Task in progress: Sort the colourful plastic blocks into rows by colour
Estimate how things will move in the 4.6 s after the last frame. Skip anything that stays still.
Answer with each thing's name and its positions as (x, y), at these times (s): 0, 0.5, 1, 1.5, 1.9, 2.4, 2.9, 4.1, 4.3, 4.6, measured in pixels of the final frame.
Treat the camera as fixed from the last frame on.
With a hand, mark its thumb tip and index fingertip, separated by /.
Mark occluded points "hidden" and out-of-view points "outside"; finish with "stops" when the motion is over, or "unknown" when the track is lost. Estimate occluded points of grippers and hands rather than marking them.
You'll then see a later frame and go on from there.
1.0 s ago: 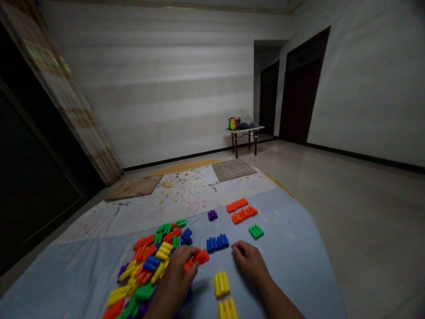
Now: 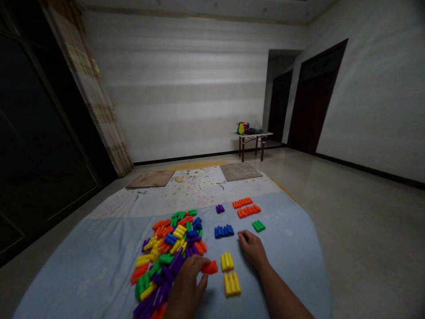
orange three-tube block: (210, 268) (211, 275) (209, 274) (209, 275) (209, 273) (220, 228) (231, 213) (239, 213) stops
left hand: (205, 277)/(212, 269) (207, 285)/(213, 280) (206, 281)/(203, 266) (210, 281)/(202, 276) (208, 280)/(202, 275) (218, 235)/(216, 229) (231, 218)/(227, 212) (236, 217)/(233, 209) (228, 209)/(225, 205) (198, 214)/(198, 214)

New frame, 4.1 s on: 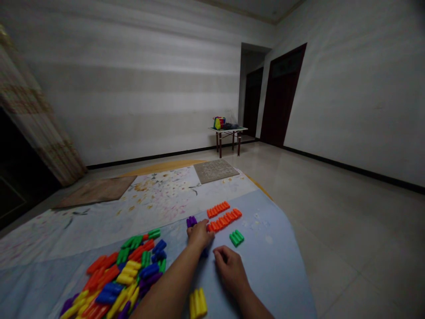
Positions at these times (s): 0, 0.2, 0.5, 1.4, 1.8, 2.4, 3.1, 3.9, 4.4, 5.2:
long yellow three-tube block: hidden hidden hidden (127, 281) (131, 280) (131, 279) (136, 301) outside outside outside
left hand: (212, 233)/(208, 222) (200, 227)/(197, 221) (155, 247)/(157, 243) (125, 281)/(120, 274) (131, 276)/(126, 275) (133, 275)/(129, 273) (142, 303)/(144, 291) outside outside outside
right hand: (216, 252)/(212, 258) (217, 253)/(213, 258) (216, 256)/(213, 258) (216, 258)/(213, 260) (216, 258)/(214, 260) (216, 258)/(214, 261) (216, 260)/(213, 261) (216, 260)/(213, 262) (218, 257)/(215, 257) (220, 260)/(218, 258)

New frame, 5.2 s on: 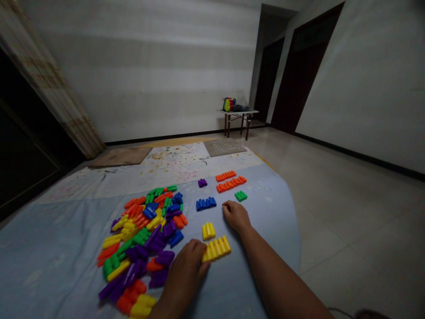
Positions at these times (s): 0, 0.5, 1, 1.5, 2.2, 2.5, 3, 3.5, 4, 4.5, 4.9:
left hand: (205, 263)/(209, 253) (206, 261)/(206, 247) (204, 262)/(205, 245) (203, 262)/(206, 245) (203, 262)/(205, 245) (203, 263)/(206, 245) (205, 262)/(206, 239) (209, 258)/(204, 233) (205, 263)/(203, 237) (202, 260)/(206, 243) (203, 263)/(205, 242)
right hand: (224, 207)/(223, 207) (224, 208)/(223, 208) (226, 234)/(225, 230) (233, 215)/(232, 212) (241, 199)/(243, 194) (229, 207)/(229, 206) (211, 238)/(210, 225) (210, 232)/(208, 222) (216, 229)/(217, 220) (227, 254)/(224, 239) (221, 231)/(223, 223)

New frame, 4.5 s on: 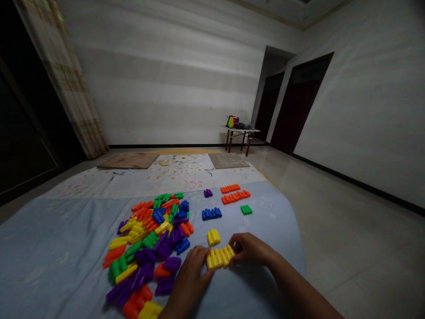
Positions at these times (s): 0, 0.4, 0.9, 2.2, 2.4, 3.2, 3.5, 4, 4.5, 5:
long yellow three-tube block: (213, 260) (215, 259) (214, 260) (214, 260) (214, 260) (219, 258) (219, 266) stops
blue two-tube block: (183, 246) (183, 246) hidden (205, 226) (207, 225) (206, 224) (206, 224) (206, 224) (206, 223) (210, 225)
left hand: (209, 270)/(212, 253) (211, 272)/(212, 251) (194, 252)/(196, 245) (202, 232)/(206, 226) (201, 226)/(209, 222) (214, 255)/(215, 254) (214, 259)/(214, 258) (215, 248)/(215, 241) (209, 225)/(205, 218) (210, 232)/(212, 228)
right hand: (234, 266)/(230, 251) (229, 241)/(229, 234) (229, 225)/(227, 227) (230, 225)/(227, 226) (230, 224)/(227, 226) (228, 243)/(227, 244) (228, 249)/(227, 249) (224, 238)/(217, 239) (236, 222)/(231, 220) (229, 216)/(225, 213)

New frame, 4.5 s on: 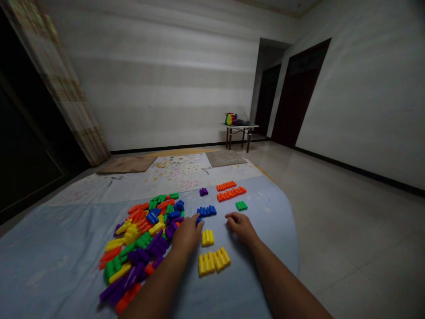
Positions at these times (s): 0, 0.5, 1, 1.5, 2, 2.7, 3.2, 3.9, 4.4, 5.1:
left hand: (202, 223)/(199, 216) (203, 230)/(205, 226) (198, 214)/(197, 210) (196, 212)/(197, 214) (193, 210)/(194, 210) (200, 243)/(204, 242) (204, 246)/(210, 247) (206, 246)/(212, 249) (204, 250)/(209, 249) (173, 229)/(172, 220)
right hand: (229, 219)/(225, 218) (223, 213)/(219, 210) (219, 210)/(215, 208) (215, 209)/(210, 208) (214, 209)/(210, 208) (208, 197)/(205, 191) (200, 196)/(199, 193) (215, 204)/(214, 203) (227, 216)/(224, 216) (227, 217)/(224, 217)

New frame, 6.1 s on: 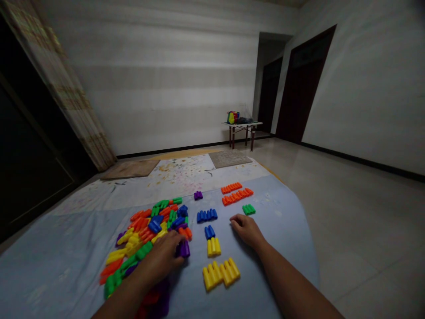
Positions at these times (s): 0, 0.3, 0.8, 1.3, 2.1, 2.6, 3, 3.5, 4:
purple three-tube block: (183, 250) (184, 198) (189, 197) (197, 195) stops
orange two-tube block: (186, 233) (185, 229) (191, 229) (194, 228) stops
pile of mixed colourful blocks: (143, 246) (143, 246) (143, 246) (143, 246) (143, 246) (143, 243) (142, 244) (136, 253) (130, 266)
left hand: (179, 256)/(188, 240) (183, 205)/(185, 196) (188, 200)/(190, 195) (195, 200)/(196, 192) (185, 225)/(186, 219) (184, 226)/(186, 218) (188, 223)/(191, 213) (168, 231)/(172, 221) (137, 251)/(140, 237)

